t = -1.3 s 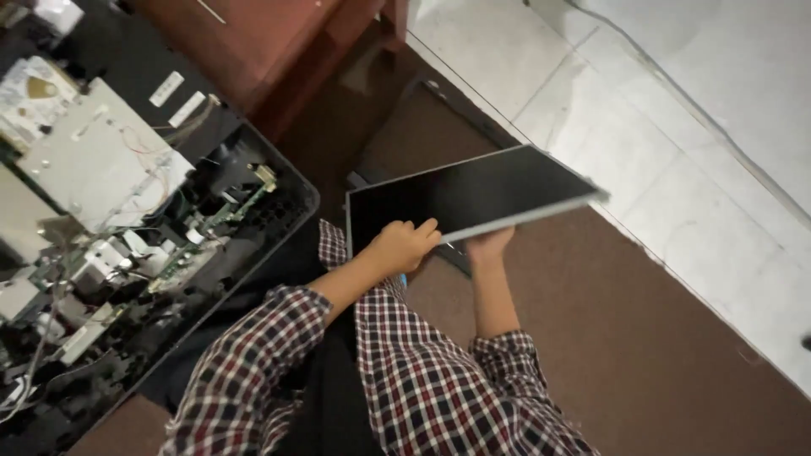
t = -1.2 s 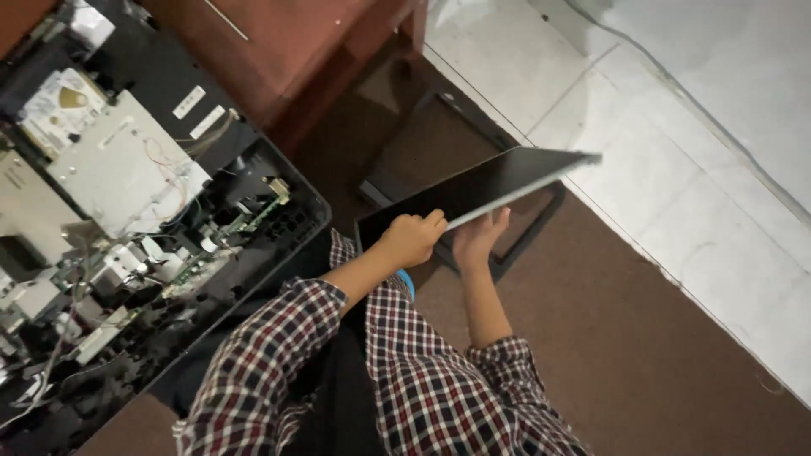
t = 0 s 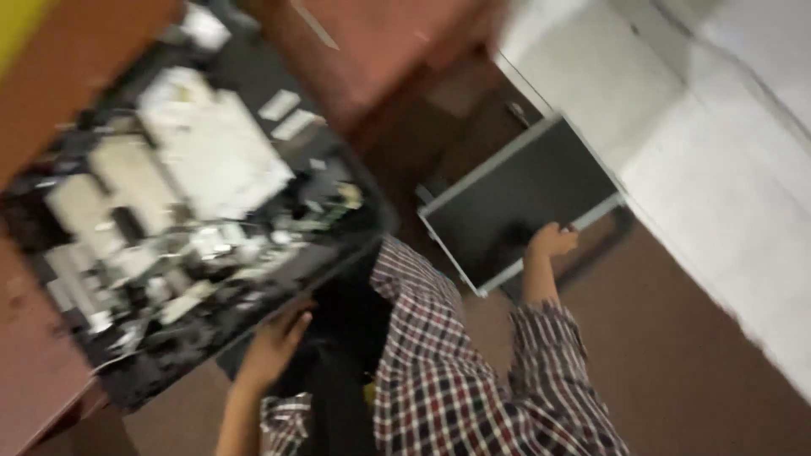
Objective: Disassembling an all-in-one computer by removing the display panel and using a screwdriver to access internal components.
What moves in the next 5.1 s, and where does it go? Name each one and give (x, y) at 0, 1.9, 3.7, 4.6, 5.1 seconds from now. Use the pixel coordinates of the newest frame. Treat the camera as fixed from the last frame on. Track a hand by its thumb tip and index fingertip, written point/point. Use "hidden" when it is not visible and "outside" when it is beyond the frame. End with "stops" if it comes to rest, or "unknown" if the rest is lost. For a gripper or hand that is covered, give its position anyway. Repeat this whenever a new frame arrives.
flat LCD display panel: (522, 203) (306, 293) stops
large orange-handled screwdriver: hidden outside hidden (111, 230) (90, 264)
grey display cable with yellow-tabbed connector: hidden (157, 314) (126, 252) (197, 247) (198, 248)
left hand: (310, 318)/(316, 304) (111, 367)/(82, 354) (93, 302)/(82, 262) (240, 289)/(187, 276) (236, 290)/(184, 275)
right hand: (554, 230)/(563, 231) (262, 16)/(267, 3) unknown

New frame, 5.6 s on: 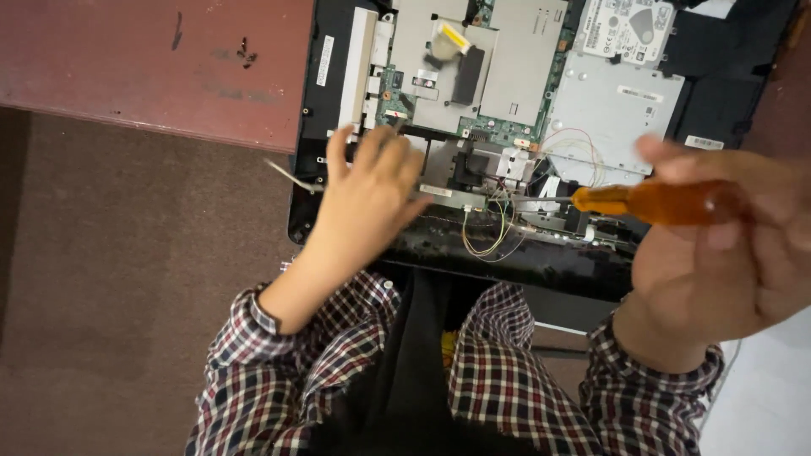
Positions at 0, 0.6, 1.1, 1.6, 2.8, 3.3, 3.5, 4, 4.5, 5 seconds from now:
large orange-handled screwdriver: (615, 201) (602, 213) (599, 200) (601, 196) (592, 239) (581, 248) (600, 253) (603, 253) (607, 236) (608, 227)
thin multicoloured wire harness: (509, 213) (509, 213) (509, 213) (509, 213) (509, 213) (491, 234) (491, 233) (514, 221) (310, 79) (394, 190)
left hand: (434, 201)/(418, 160) (414, 197)/(409, 144) (415, 195)/(408, 144) (415, 196)/(409, 145) (482, 198)/(480, 197) (479, 192)/(474, 202) (475, 197)/(479, 203) (506, 233)/(538, 165) (387, 158)/(385, 119) (279, 141)/(70, 119)
right hand: (708, 222)/(713, 199) (640, 257)/(699, 203) (680, 212)/(718, 194) (676, 212)/(687, 172) (630, 268)/(633, 252) (614, 259)/(616, 208) (587, 272)/(653, 233) (627, 266)/(659, 237) (658, 253)/(677, 209) (662, 240)/(691, 199)

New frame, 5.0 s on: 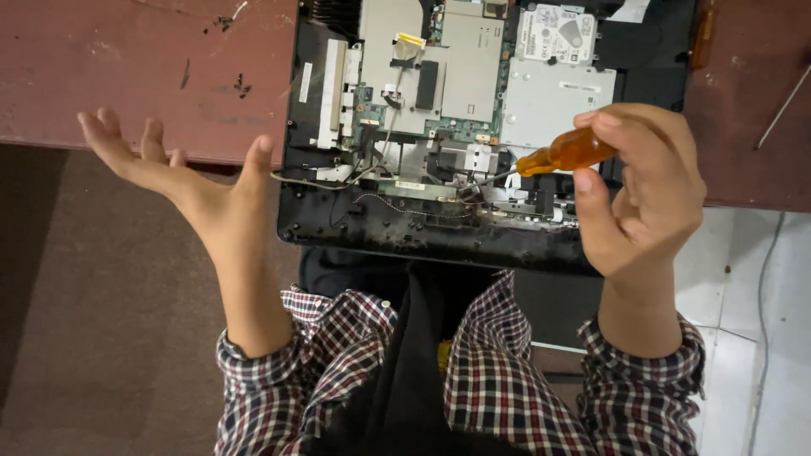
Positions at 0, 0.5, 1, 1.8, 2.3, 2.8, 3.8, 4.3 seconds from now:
large orange-handled screwdriver: (542, 161) (536, 159) (551, 142) (543, 151) (544, 154) (488, 164) (403, 151) (403, 135)
thin multicoloured wire harness: (367, 171) (390, 133) (354, 196) (260, 141) hidden hidden hidden (581, 229)
left hand: (266, 129)/(97, 107) (455, 182)/(451, 193) (322, 223)/(325, 226) (44, 150)/(82, 121) (319, 97)/(323, 90) (480, 183)/(475, 160) (421, 164)/(421, 158) (423, 150)/(425, 144)
right hand: (589, 163)/(600, 120) (579, 162)/(586, 116) (600, 136)/(615, 87) (601, 151)/(611, 105) (594, 154)/(604, 111) (506, 191)/(500, 126) unknown

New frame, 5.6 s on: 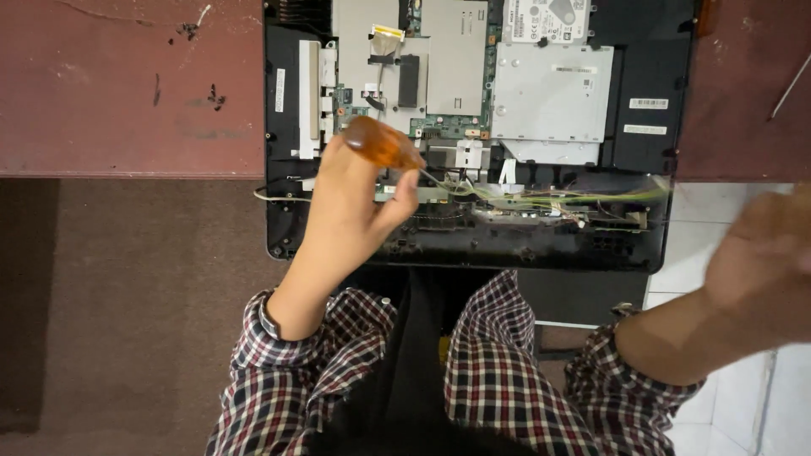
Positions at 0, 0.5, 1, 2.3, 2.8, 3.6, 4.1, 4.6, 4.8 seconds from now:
large orange-handled screwdriver: (395, 153) (516, 151) (511, 207) (508, 275) (501, 285) (517, 314) (497, 296) (475, 273) (571, 303)
thin multicoloured wire harness: hidden (503, 229) (534, 172) (633, 92) (617, 194) (606, 266) (564, 327) stops
left hand: (413, 168)/(412, 162) (492, 175)/(496, 149) (486, 177)/(500, 185) (488, 273)/(501, 270) (473, 270)/(484, 277) (495, 285)/(514, 309) (451, 256)/(490, 272) (403, 233)/(397, 242) (460, 292)/(470, 295)

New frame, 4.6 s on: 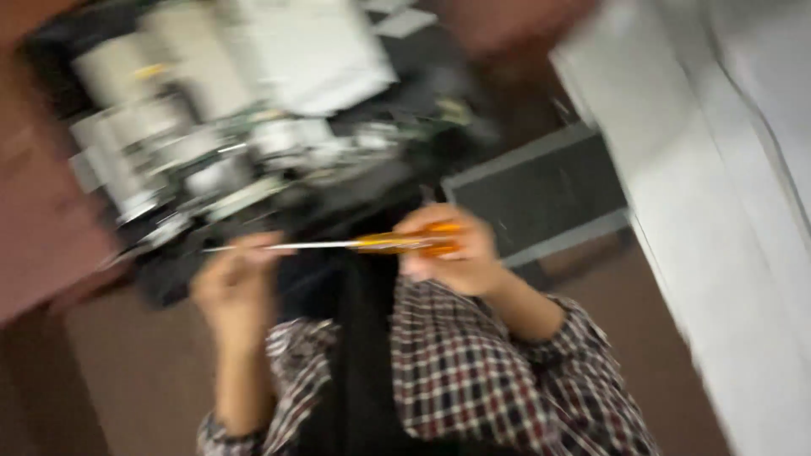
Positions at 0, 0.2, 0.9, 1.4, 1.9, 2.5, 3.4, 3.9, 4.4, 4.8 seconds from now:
large orange-handled screwdriver: (348, 244) (456, 220) (429, 175) (432, 163) (430, 165) (419, 169) (390, 159) (334, 186) (337, 230) (439, 160)
left hand: (252, 248)/(252, 260) (344, 272)/(362, 267) outside outside outside outside outside (325, 198)/(325, 195) (327, 202)/(322, 196) (309, 213)/(326, 214)
right hand: (403, 280)/(392, 240) (473, 206)/(484, 180) (437, 167)/(465, 146) (455, 157)/(474, 120) (454, 156)/(469, 116) (440, 164)/(451, 113) (399, 153)/(405, 121) (339, 193)/(307, 159) (329, 183)/(292, 185) (458, 188)/(398, 154)

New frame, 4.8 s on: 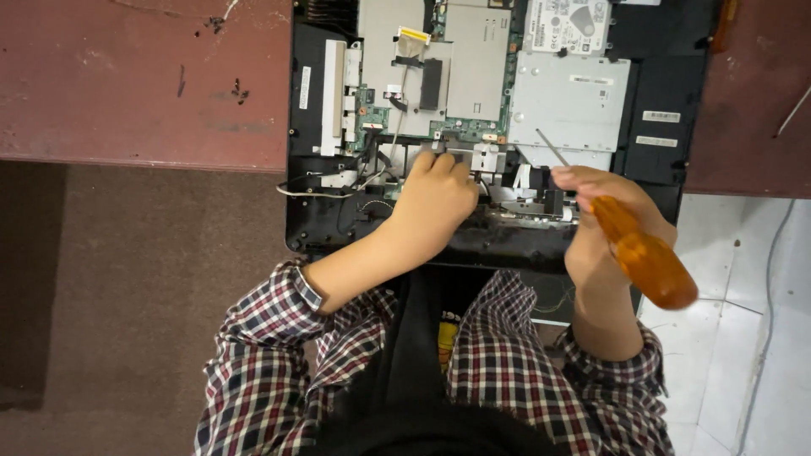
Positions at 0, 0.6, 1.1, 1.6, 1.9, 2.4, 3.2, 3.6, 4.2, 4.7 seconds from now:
large orange-handled screwdriver: (611, 218) (678, 229) (626, 228) (594, 213) (592, 207) (559, 191) (559, 214) (570, 205) (584, 192) (568, 208)
left hand: (437, 198)/(453, 207) (440, 186)/(453, 209) (443, 208)/(449, 191) (440, 201)/(447, 197) (442, 198)/(447, 198) (470, 203)/(475, 195) (468, 201)/(472, 198) (467, 201)/(464, 189) (449, 207)/(455, 188) (451, 206)/(457, 189)
right hand: (611, 246)/(580, 195) (643, 203)/(646, 205) (592, 216)/(584, 211) (561, 203)/(554, 202) (561, 199)/(553, 198) (523, 190)/(506, 175) (514, 205)/(489, 153) (488, 199)/(483, 197) (513, 188)/(504, 193) (503, 197)/(491, 197)

